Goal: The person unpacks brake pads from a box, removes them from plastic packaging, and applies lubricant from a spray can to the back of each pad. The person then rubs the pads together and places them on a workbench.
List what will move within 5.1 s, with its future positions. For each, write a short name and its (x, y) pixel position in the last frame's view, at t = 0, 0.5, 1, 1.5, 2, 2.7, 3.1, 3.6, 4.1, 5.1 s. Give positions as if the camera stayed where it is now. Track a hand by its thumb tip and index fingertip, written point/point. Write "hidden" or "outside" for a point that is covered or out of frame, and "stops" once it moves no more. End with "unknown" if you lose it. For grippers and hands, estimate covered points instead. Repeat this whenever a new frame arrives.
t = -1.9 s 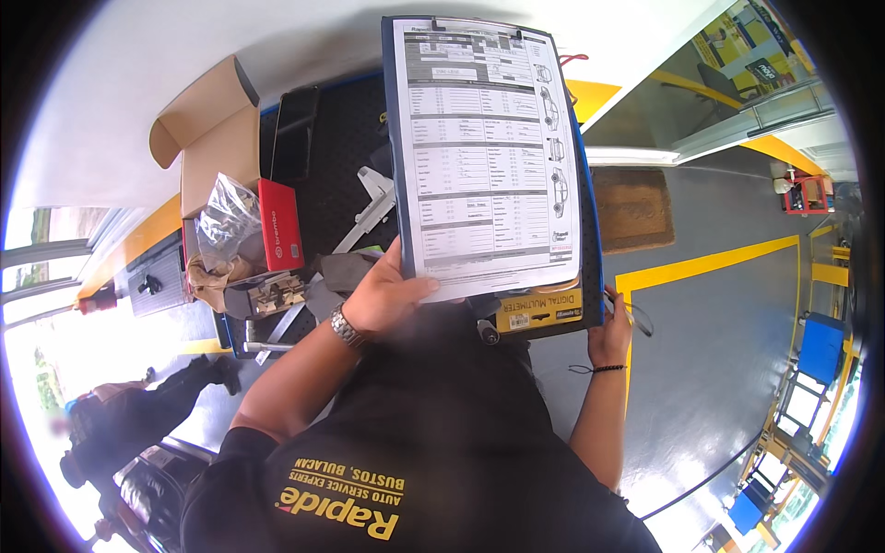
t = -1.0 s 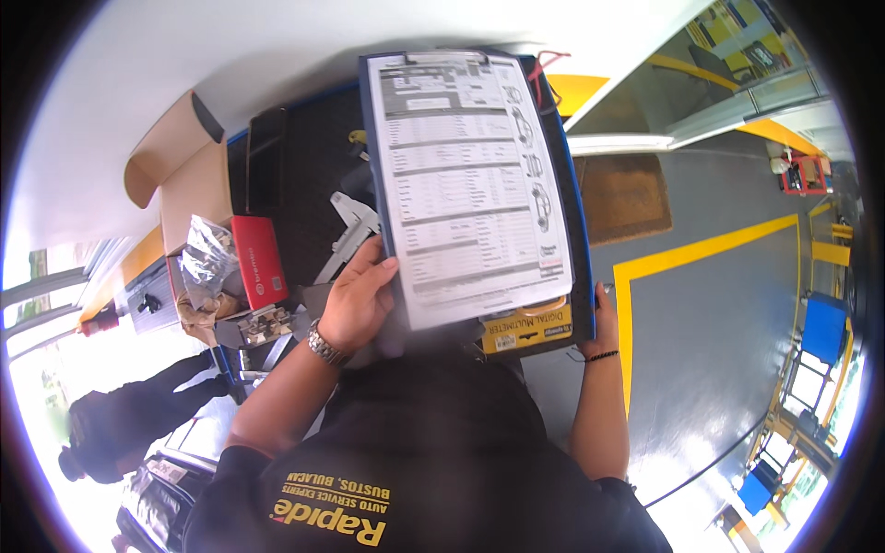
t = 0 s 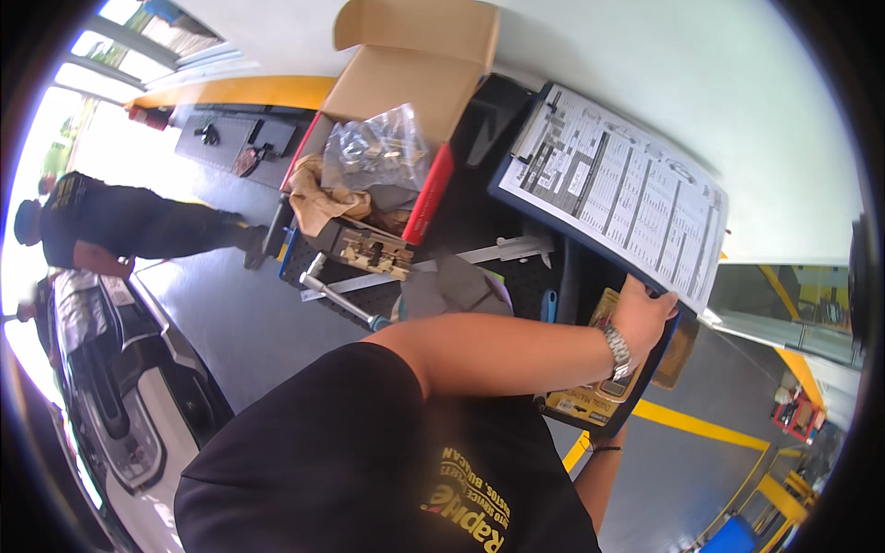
grey brake pad: (431, 296) (431, 296) (446, 283) (372, 400) (250, 278) (272, 210) (457, 328) (430, 321) stops
grey brake pad: hidden hidden hidden hidden hidden hidden hidden hidden (350, 130) (447, 296)
dark worn brake pad: (473, 286) (473, 286) (476, 277) (486, 289) (497, 300) stops
bunch of brass clips: (373, 253) (373, 253) (373, 253) (373, 253) (386, 266) (389, 384) (505, 426) (529, 433) (527, 409) (526, 384)
clear plastic bag of clips: (376, 152) (376, 152) (376, 152) (376, 152) (376, 152) (376, 152) (376, 152) (395, 125) (379, 101) (361, 127)
left hand: (674, 296)/(666, 274) (434, 332)/(447, 296) (454, 332)/(469, 323) (346, 405)/(353, 370) (226, 305)/(260, 254) (282, 258)/(299, 173) (431, 327)/(467, 299) (394, 190)/(422, 179) (325, 142)/(362, 85) (402, 305)/(409, 245)
right hand: (623, 391)/(611, 389) (685, 407)/(684, 406) (490, 312)/(503, 249) (431, 315)/(442, 270) (412, 287)/(419, 265) (417, 402)/(413, 378) (539, 434)/(518, 425) (538, 441)/(526, 424) (531, 413)/(527, 396) (565, 380)/(541, 356)

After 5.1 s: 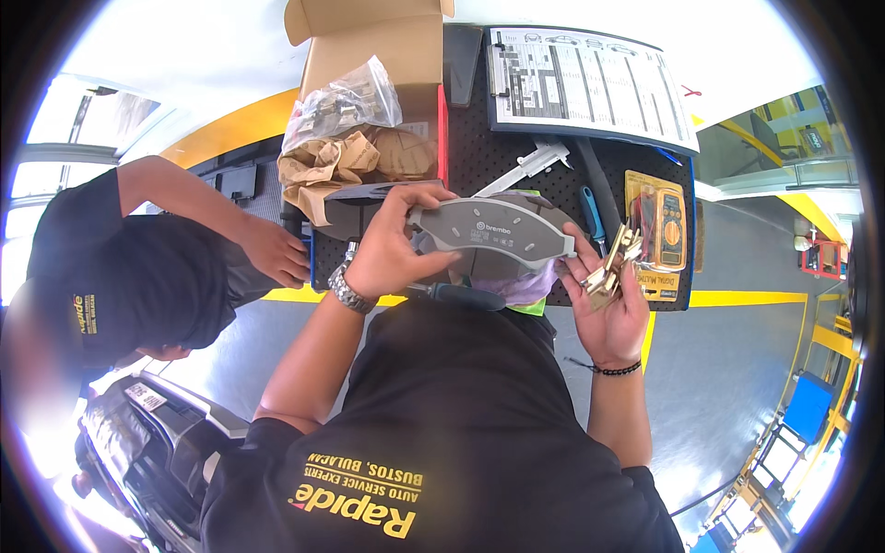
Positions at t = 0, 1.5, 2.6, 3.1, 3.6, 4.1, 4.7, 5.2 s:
grey brake pad: (487, 267) (487, 267) (487, 267) (505, 270) (437, 291) (474, 342) (354, 398) (260, 302)
grey brake pad: (492, 231) (467, 300) (490, 247) (489, 247) (453, 277) (490, 331) (373, 368) (287, 286)
bunch of brass clips: (613, 265) (648, 281) (703, 245) (690, 277) (622, 262) (514, 345) (400, 393) (314, 317)
brown printed wrapping paper: (404, 152) (404, 152) (404, 152) (404, 152) (404, 152) (404, 152) (404, 152) (428, 152)
left hand: (451, 260)/(437, 197) (297, 352)/(462, 233) (455, 283)/(495, 245) (457, 276)/(481, 226) (445, 315)/(467, 238) (496, 365)/(518, 331) (381, 423)/(406, 349) (298, 349)/(323, 273)
right hand: (634, 260)/(606, 243) (660, 278)/(633, 270) (712, 243)/(695, 231) (699, 277)/(681, 264) (601, 282)/(591, 267) (498, 390)/(529, 350) (445, 185)/(440, 177) (446, 146)/(446, 137)

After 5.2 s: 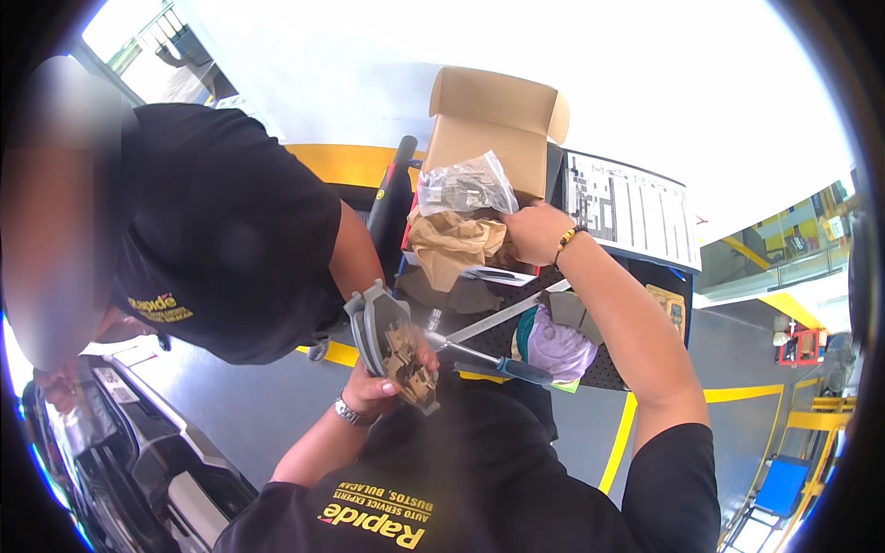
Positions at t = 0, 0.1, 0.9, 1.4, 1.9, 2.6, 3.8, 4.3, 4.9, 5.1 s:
grey brake pad: (362, 340) (357, 321) (351, 250) (379, 293) (564, 347) (536, 335) stops
grey brake pad: (386, 332) (381, 316) (366, 257) (390, 301) (566, 339) (548, 322) stops
bunch of brass clips: (409, 365) (404, 347) (397, 283) (419, 328) hidden hidden hidden hidden hidden (534, 351)
crumpled brown paper: (454, 245) (454, 245) (454, 245) (454, 245) (454, 245) (454, 245) (454, 245) (454, 245) (454, 245) (495, 238)
brown printed wrapping paper: (506, 246) (506, 248) (483, 226) (543, 212) (599, 200) (635, 302) (577, 269) stops
pair of grey brake pads: hidden hidden hidden (543, 213) (603, 204) (635, 304) (577, 269) stops
Brembo sticker: hidden hidden hidden hidden hidden hidden (508, 310) (565, 394) hidden hidden
tool cart drawer: hidden hidden hidden hidden hidden hidden (578, 395) (563, 413) (548, 396) hidden
brown rubber band: hidden hidden hidden (527, 203) (601, 196) (633, 304) (589, 305) stops
left hand: (391, 391)/(417, 328) (387, 371)/(414, 313) (381, 305)/(402, 254) (399, 370)/(430, 293) (538, 360)/(551, 324) (497, 236)/(498, 234) (485, 318)/(484, 313) (546, 418)/(535, 401) (503, 347)/(506, 329) (488, 236)/(505, 216)
right hand: (522, 244)/(520, 237) (512, 236)/(508, 225) (499, 242)/(494, 218) (565, 231)/(550, 193) (633, 251)/(629, 203) (633, 364)/(654, 322) (618, 390)/(597, 379) (595, 417)/(576, 410) (565, 431)/(556, 426) (601, 388)/(593, 386)

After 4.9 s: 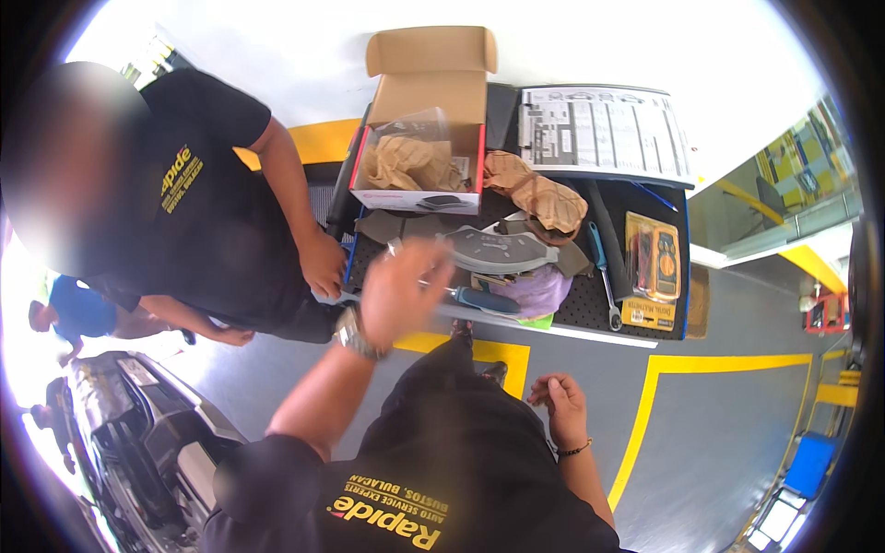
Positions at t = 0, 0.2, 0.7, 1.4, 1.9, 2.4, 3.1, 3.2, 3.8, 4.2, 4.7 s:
clear plastic bag of clips: (412, 130) (412, 130) (444, 149) (464, 80) (636, 262) (576, 247) (468, 206) (473, 206) (551, 160) (539, 184) (467, 165)
crumpled brown paper: (411, 165) (444, 171) (377, 147) (391, 174) (431, 175) stops
brown printed wrapping paper: (535, 192) (535, 192) (535, 192) (535, 192) (553, 204) (580, 117) (376, 135) (384, 135) (459, 185) (403, 256) (360, 246)
pair of grey brake pads: (535, 192) (535, 192) (535, 192) (535, 192) (553, 204) (580, 117) (381, 140) (389, 139) (459, 185) (403, 256) (360, 246)
brown rubber band: (549, 231) (549, 231) (549, 231) (549, 231) (549, 231) (549, 231) (396, 141) (402, 142) (485, 109) (454, 148) (410, 138)
left hand: (448, 267)/(448, 248) (436, 170)/(450, 149) (359, 120)/(354, 101) (418, 170)/(429, 157) (533, 200)/(541, 188) (524, 125)/(552, 90) (355, 154)/(404, 132) (372, 154)/(412, 133) (434, 255)/(413, 145) (370, 319)/(417, 266) (334, 270)/(389, 239)
right hand: (552, 380)/(543, 375) (572, 317)/(563, 316) (476, 161)/(466, 156) (482, 37)/(491, 37) (688, 235)/(675, 229) (590, 174)/(591, 167) (424, 143)/(410, 115) (426, 138)/(415, 115) (499, 81)/(512, 75) (486, 91)/(479, 81) (427, 129)/(439, 123)

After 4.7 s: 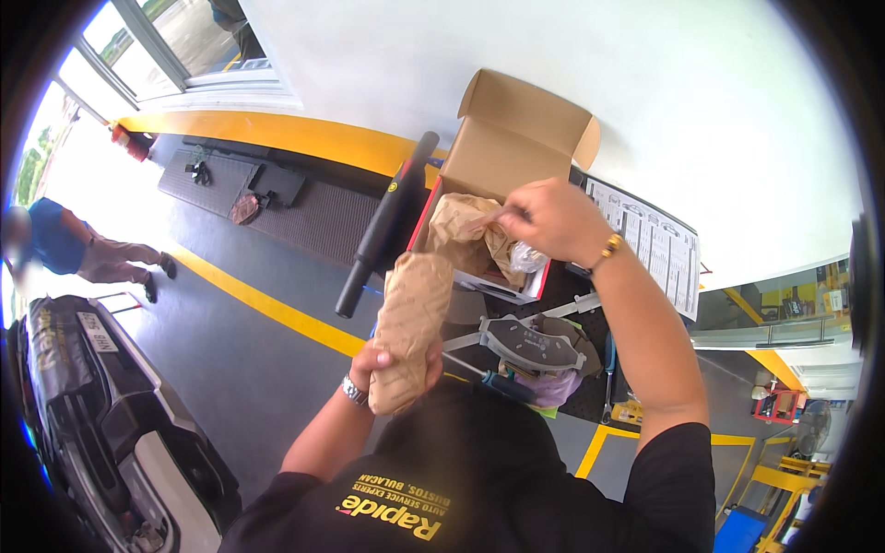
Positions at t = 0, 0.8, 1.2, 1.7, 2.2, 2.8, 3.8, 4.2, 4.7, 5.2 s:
clear plastic bag of clips: (527, 257) hidden hidden hidden (527, 395) (504, 324) (545, 360) (558, 361) (570, 366) (566, 407)
brown printed wrapping paper: (409, 329) (505, 252) (560, 262) (588, 269) (537, 239) (592, 203) (602, 233) (603, 242) (611, 232) (525, 94)
pair of grey brake pads: (409, 329) (513, 264) (531, 289) (532, 291) (526, 275) (583, 250) (605, 285) (617, 292) (642, 298) (592, 327)
brown rubber band: (487, 218) (557, 278) stops
left hand: (379, 352)/(434, 319) (487, 278)/(518, 247) (508, 258)/(532, 248) (495, 235)/(545, 236) (470, 209)/(508, 194) (560, 179)/(571, 188) (579, 232)/(574, 229) (577, 268)/(581, 237) (551, 222)/(564, 222) outside
right hand: (512, 220)/(521, 212) (518, 327)/(522, 299) (615, 267)/(604, 262) (677, 234)/(680, 218) (504, 322)/(515, 304) (546, 243)/(538, 214) (604, 274)/(555, 238) (614, 278)/(557, 233) (633, 295)/(567, 238) (610, 352)/(528, 291)

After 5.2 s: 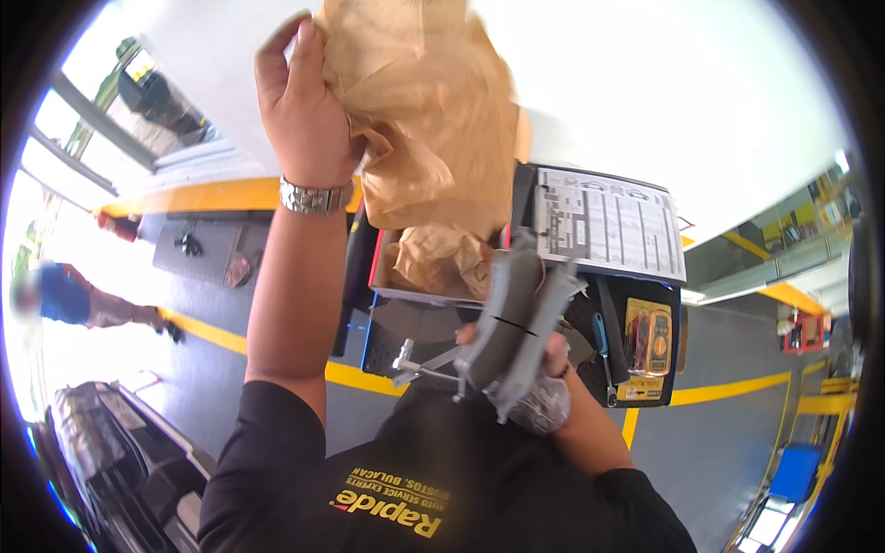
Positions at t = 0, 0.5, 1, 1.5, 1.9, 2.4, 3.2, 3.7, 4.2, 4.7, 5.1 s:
grey brake pad: hidden (512, 359) (512, 359) (512, 359) (512, 359) (512, 359) (569, 324) (505, 413) (381, 460) (471, 427) (588, 477)
grey brake pad: (515, 348) (515, 348) (515, 348) (515, 348) (515, 348) (515, 348) (560, 313) (513, 397) (395, 456) (487, 424) (591, 464)
clear plastic bag of clips: (539, 404) (608, 432) (603, 454) (592, 455) (599, 455) (598, 467) (643, 475) (623, 392) (535, 290) (537, 298) (537, 298)
brown printed wrapping paper: (422, 118) (457, 248) (430, 240) (433, 258) (355, 255) stops
pair of grey brake pads: (519, 326) (642, 364) (639, 388) (623, 384) (628, 388) (636, 404) (707, 442) (686, 339) (613, 236) (670, 426) (599, 490)
Brembo cardboard box: (436, 252) (436, 252) (436, 252) (436, 252) (441, 216) (455, 265) (440, 266) stops
left hand: (340, 46)/(349, 29) (468, 278)/(455, 269) (409, 246)/(440, 216) (456, 210)/(453, 199) (314, 95)/(380, 110) (484, 335)/(493, 285) (539, 357)/(549, 303) (521, 464)/(512, 371) (372, 481)/(402, 438) (479, 462)/(501, 422) (593, 480)/(602, 451)
right hand: (572, 342)/(483, 298) (681, 382)/(677, 323) (678, 403)/(652, 344) (630, 399)/(614, 358) (640, 402)/(626, 363) (652, 414)/(631, 383) (711, 451)/(705, 433) (686, 344)/(674, 333) (612, 232)/(609, 219) (694, 437)/(672, 400) (622, 500)/(608, 473)

